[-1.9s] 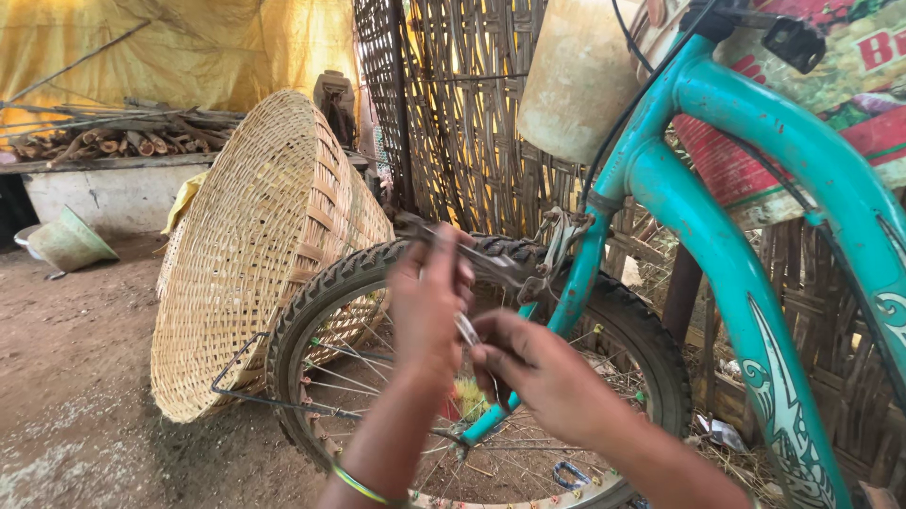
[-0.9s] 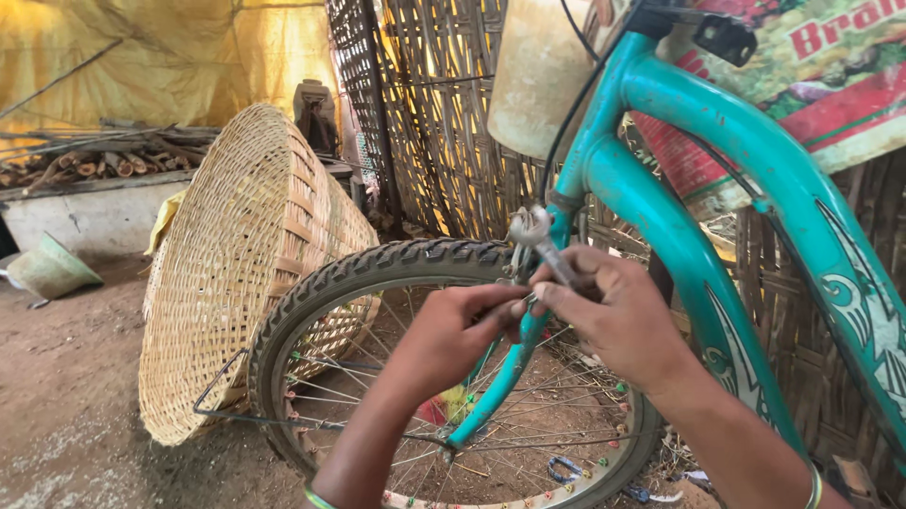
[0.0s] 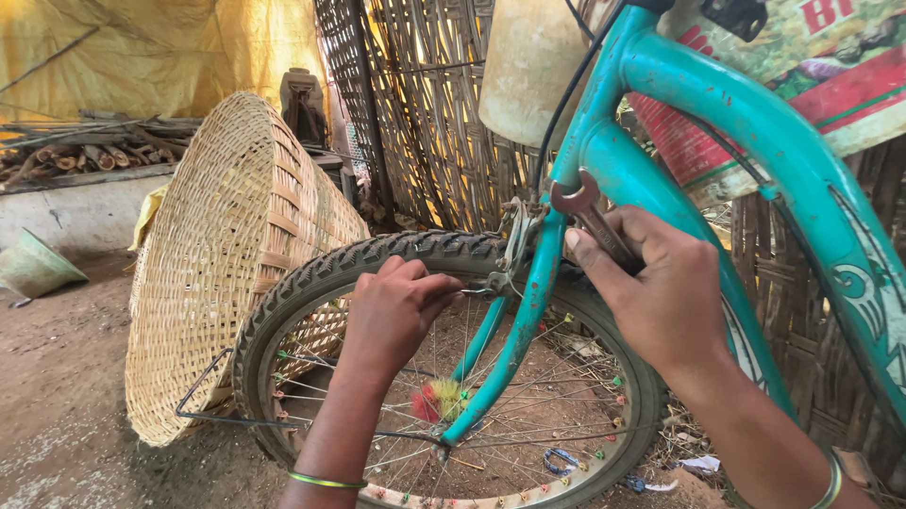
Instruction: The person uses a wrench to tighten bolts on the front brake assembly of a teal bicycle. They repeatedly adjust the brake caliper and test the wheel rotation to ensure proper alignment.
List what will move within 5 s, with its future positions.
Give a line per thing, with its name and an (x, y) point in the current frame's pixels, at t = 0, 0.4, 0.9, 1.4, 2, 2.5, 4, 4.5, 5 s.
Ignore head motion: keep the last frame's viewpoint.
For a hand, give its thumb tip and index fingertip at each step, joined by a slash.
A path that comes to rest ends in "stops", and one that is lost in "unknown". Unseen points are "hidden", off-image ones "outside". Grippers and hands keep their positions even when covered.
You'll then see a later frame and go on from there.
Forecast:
small silver open-ended wrench: (456, 293) (450, 294) (449, 294) (447, 290) (438, 288) (442, 292) (463, 317) (478, 325) (476, 323)
large rusty open-ended wrench: (612, 242) (597, 242) (603, 241) (612, 238) (577, 252) (573, 261) stops
left hand: (460, 299)/(453, 286) (462, 297)/(451, 289) (460, 301)/(452, 293) (458, 297)/(450, 285) (449, 298)/(442, 284) (450, 299)/(443, 286) (475, 313)/(467, 305) (485, 318)/(490, 325) (485, 316)/(480, 318)
right hand: (576, 239)/(590, 246) (566, 240)/(581, 245) (570, 238)/(584, 237) (577, 236)/(590, 236) (546, 252)/(573, 282) (540, 254)/(568, 297) (545, 253)/(557, 292) (546, 257)/(561, 297) (546, 258)/(550, 288)

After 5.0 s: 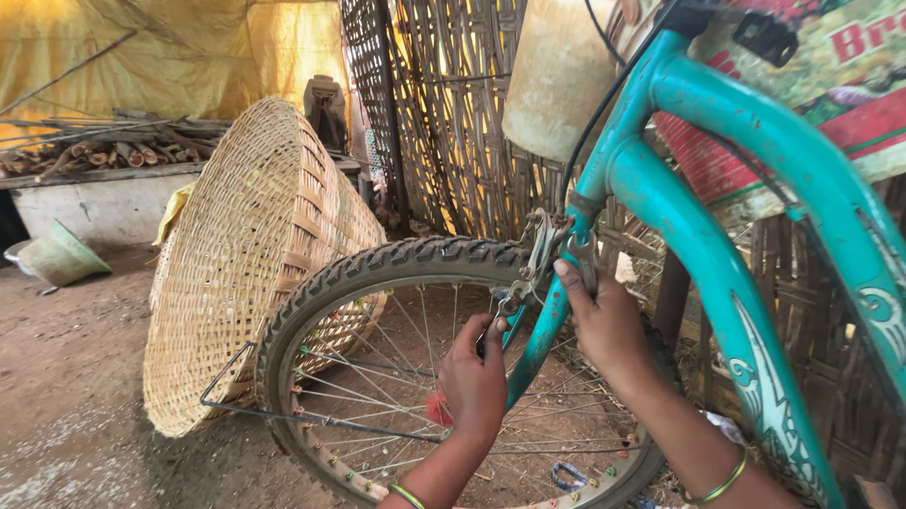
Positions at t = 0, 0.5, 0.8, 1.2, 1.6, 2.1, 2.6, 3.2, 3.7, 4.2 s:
small silver open-ended wrench: (490, 328) (495, 333) (493, 331) (485, 329) (496, 325) (510, 350) (538, 331) (538, 337) (496, 323) (454, 309)
left hand: (499, 321)/(494, 324) (502, 322)/(500, 327) (503, 324)/(504, 333) (496, 323)/(506, 335) (502, 318)/(506, 334) (513, 313)/(523, 331) (537, 307)/(559, 327) (533, 314)/(555, 331) (484, 365)/(486, 378) (484, 312)/(466, 316)

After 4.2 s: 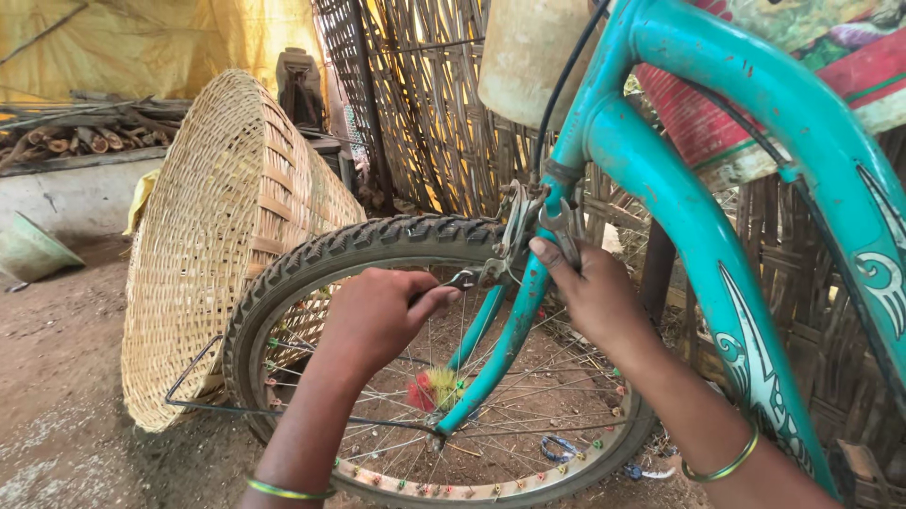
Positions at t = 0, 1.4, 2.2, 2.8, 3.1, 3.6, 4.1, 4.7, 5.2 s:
small silver open-ended wrench: (429, 291) (439, 286) (437, 283) (458, 306) (474, 311) (502, 341) (444, 267) (435, 255) (469, 297)
large rusty open-ended wrench: (569, 249) (569, 251) (564, 250) (567, 254) (567, 252) (567, 255) (569, 258) (541, 276) (543, 284)
left hand: (460, 293)/(442, 298) (468, 294)/(452, 291) (458, 288)/(438, 286) (472, 299)/(463, 336) (482, 297)/(479, 345) (492, 300)/(510, 334) (444, 202)/(507, 231) (429, 231)/(452, 245) (494, 312)/(491, 302)
right hand: (537, 247)/(555, 280) (537, 247)/(555, 282) (532, 249)/(550, 282) (533, 247)/(547, 280) (535, 247)/(548, 279) (535, 251)/(552, 282) (536, 251)/(545, 274) (484, 293)/(489, 304) (502, 297)/(497, 276)

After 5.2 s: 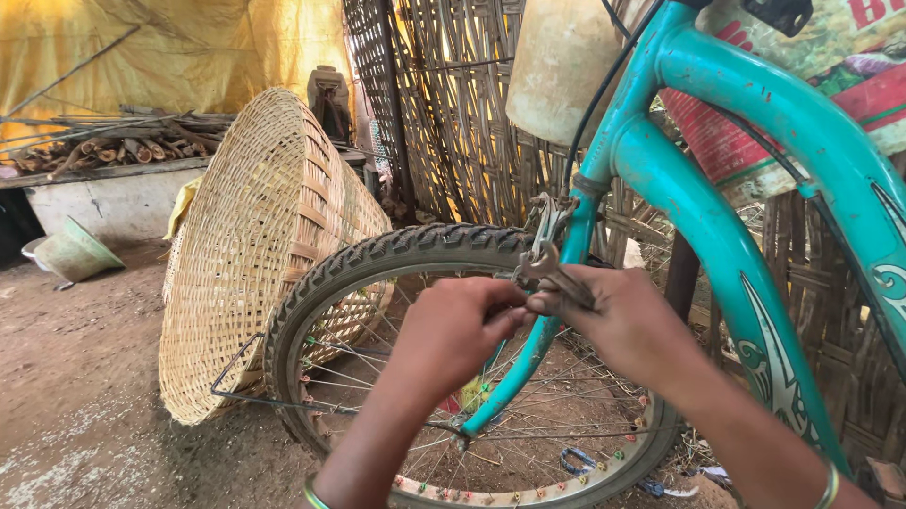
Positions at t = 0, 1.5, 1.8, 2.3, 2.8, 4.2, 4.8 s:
small silver open-ended wrench: (503, 300) (485, 291) (506, 310) (496, 310) (468, 294) (524, 317) (471, 288)
large rusty open-ended wrench: (573, 288) (591, 272) (587, 271) (586, 265) (599, 262) (583, 266) (580, 266)
left hand: (526, 313)/(523, 305) (499, 287)/(482, 290) (507, 298)/(515, 327) (505, 298)/(502, 309) (491, 292)/(466, 294) (524, 302)/(540, 330) (492, 293)/(479, 289)
right hand: (535, 300)/(528, 281) (560, 273)/(572, 282) (558, 270)/(569, 274) (556, 268)/(564, 286) (567, 267)/(580, 285) (556, 265)/(575, 271) (562, 270)/(578, 267)

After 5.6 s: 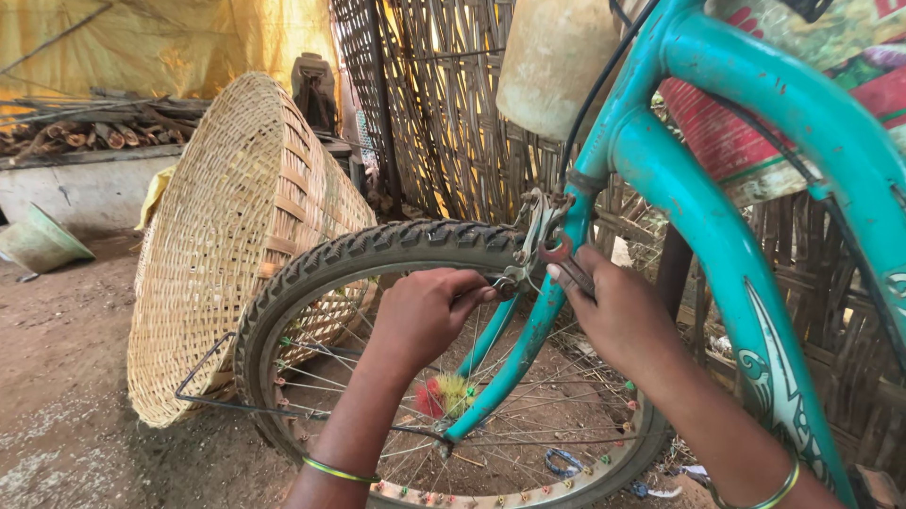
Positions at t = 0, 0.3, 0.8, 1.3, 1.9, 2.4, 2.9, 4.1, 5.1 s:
small silver open-ended wrench: (469, 290) (476, 295) (497, 316) (507, 259) (454, 289) (473, 294) (477, 303) (459, 285) (480, 300)
left hand: (491, 293)/(481, 290) (496, 291)/(493, 294) (510, 300)/(518, 327) (535, 241)/(536, 256) (479, 291)/(467, 284) (497, 285)/(484, 284) (500, 291)/(499, 310) (479, 288)/(472, 287) (488, 288)/(487, 314)

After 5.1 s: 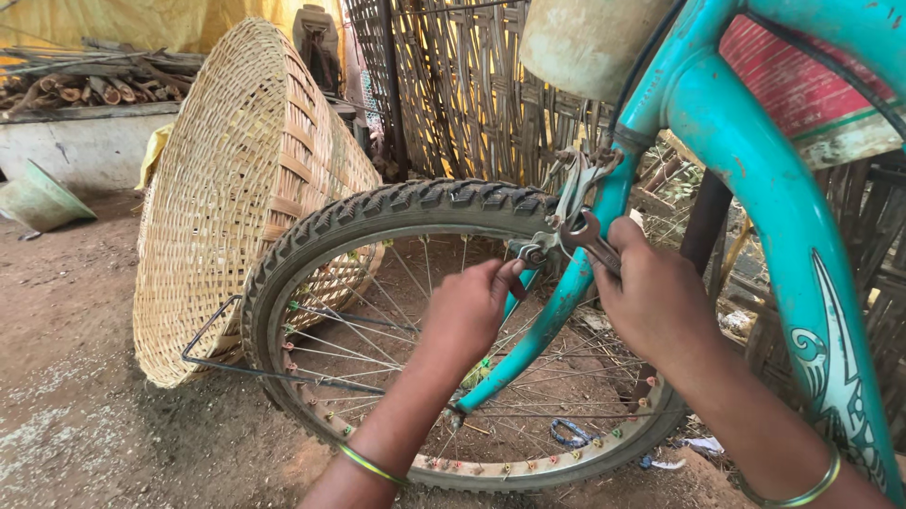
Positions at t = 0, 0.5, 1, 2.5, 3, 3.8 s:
small silver open-ended wrench: (508, 274) (551, 301) (505, 266) (511, 286) (525, 292) (477, 269)
left hand: (518, 263)/(514, 290) (542, 263)/(561, 299) (526, 269)/(508, 273) (523, 269)/(529, 304) (535, 262)/(553, 296) (510, 277)/(490, 269)

